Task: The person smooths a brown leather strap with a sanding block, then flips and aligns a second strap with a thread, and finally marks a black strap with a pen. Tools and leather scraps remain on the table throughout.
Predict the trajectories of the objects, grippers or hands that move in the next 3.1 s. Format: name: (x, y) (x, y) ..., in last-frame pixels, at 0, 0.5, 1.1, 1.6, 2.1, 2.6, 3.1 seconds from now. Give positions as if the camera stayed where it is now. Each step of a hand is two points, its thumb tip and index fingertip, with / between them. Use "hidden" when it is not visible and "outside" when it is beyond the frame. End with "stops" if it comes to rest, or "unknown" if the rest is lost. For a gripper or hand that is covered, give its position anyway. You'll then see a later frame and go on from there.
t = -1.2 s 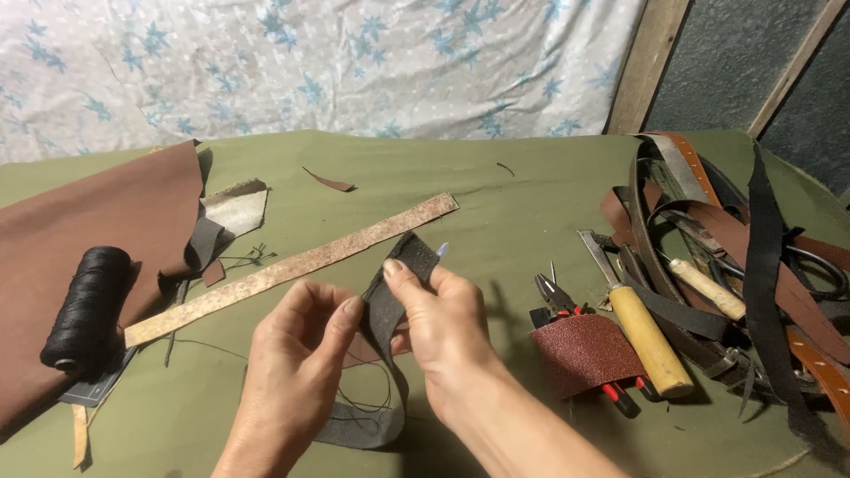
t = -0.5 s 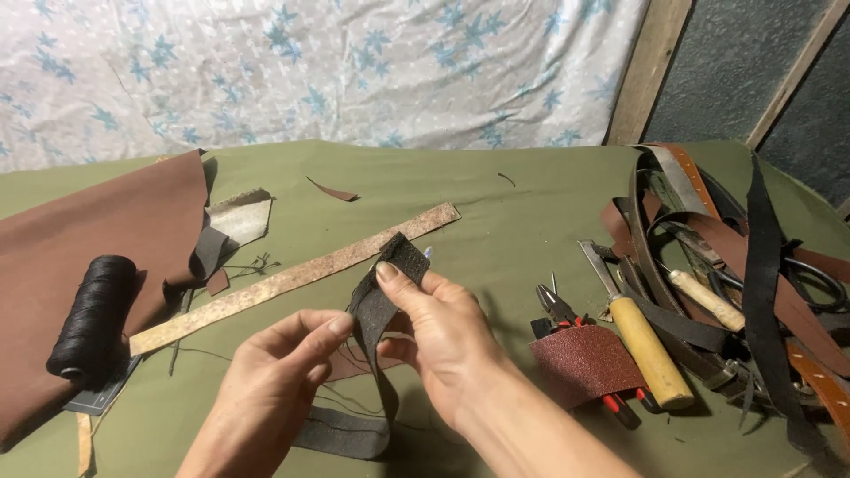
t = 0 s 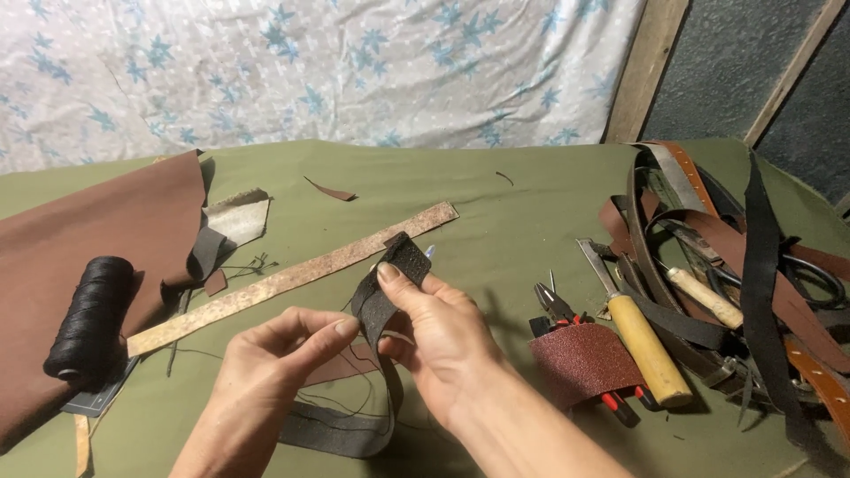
black sewing thread: (353, 345) (342, 327) (334, 309) (305, 318) (299, 324) (340, 357) (336, 356)
left hand: (355, 323)/(353, 335) (336, 309)/(327, 341) (326, 311)/(340, 322) (263, 332)/(257, 355) (243, 340)/(240, 368) (352, 288)/(384, 290) (341, 312)/(370, 323)
right hand: (380, 267)/(388, 277) (378, 264)/(381, 274) (382, 269)/(387, 278) (393, 254)/(413, 265) (411, 262)/(413, 269) (384, 273)/(384, 280) (369, 282)/(363, 278)

